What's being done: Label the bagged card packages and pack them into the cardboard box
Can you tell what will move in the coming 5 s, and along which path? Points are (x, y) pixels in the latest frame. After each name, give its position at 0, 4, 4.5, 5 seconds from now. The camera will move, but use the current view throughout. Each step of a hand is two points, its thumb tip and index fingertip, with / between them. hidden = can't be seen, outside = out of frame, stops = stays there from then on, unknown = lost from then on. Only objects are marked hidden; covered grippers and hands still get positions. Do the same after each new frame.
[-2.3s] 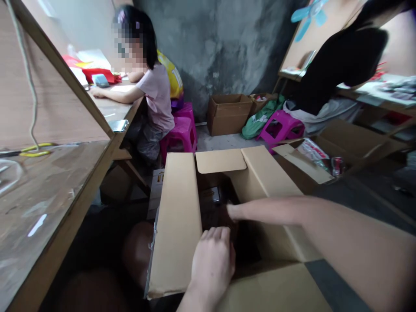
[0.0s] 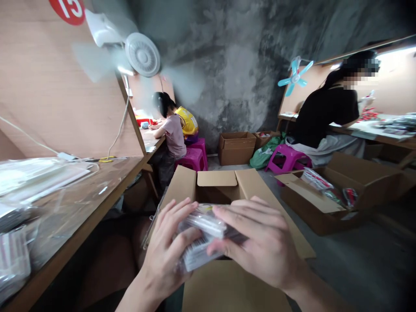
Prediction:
stack of bagged card packages: (203, 236) (201, 247) (215, 241) (222, 239)
left hand: (196, 243)/(200, 234) (172, 224)/(170, 215) (188, 225)/(184, 214) (190, 227)/(188, 214)
right hand: (211, 231)/(212, 210) (214, 240)/(214, 207) (213, 237)/(217, 206) (215, 234)/(218, 207)

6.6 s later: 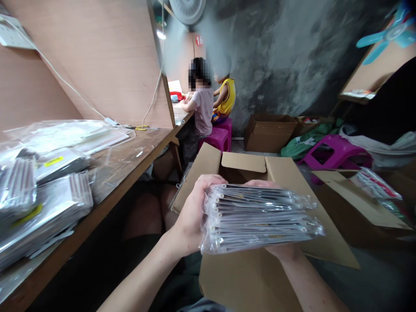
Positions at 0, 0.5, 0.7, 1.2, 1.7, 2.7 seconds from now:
stack of bagged card packages: (260, 218) (259, 218) (260, 219) (260, 219) (254, 220) (238, 227)
left hand: (219, 202)/(224, 184) (223, 202)/(223, 185) (216, 199)/(224, 184) (231, 216)/(224, 186) (222, 199)/(222, 185) (213, 193)/(209, 190)
right hand: (245, 214)/(252, 188) (245, 214)/(252, 186) (244, 214)/(253, 186) (245, 213)/(251, 186) (242, 217)/(250, 187) (250, 222)/(256, 191)

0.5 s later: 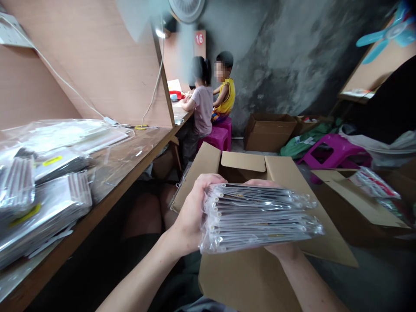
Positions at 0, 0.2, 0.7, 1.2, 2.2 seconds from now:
stack of bagged card packages: (259, 218) (259, 218) (259, 218) (253, 219) (238, 226)
left hand: (222, 202)/(223, 184) (216, 199)/(223, 183) (230, 215)/(224, 185) (221, 198)/(221, 184) (213, 193)/(209, 189)
right hand: (245, 213)/(251, 185) (244, 213)/(253, 186) (244, 212)/(251, 185) (242, 216)/(250, 186) (249, 221)/(255, 190)

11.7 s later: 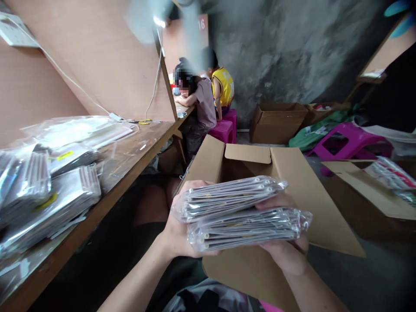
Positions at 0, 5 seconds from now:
stack of bagged card packages: (240, 214) (135, 137)
left hand: (229, 247)/(213, 189) (65, 196)/(58, 173)
right hand: (254, 234)/(259, 212) (150, 139)/(144, 137)

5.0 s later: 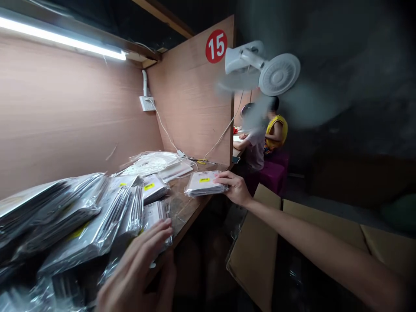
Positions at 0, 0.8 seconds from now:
stack of bagged card packages: (205, 183) (236, 219)
left hand: (167, 250)/(169, 227) (197, 227)/(199, 210)
right hand: (217, 187)/(213, 185) (248, 225)/(242, 210)

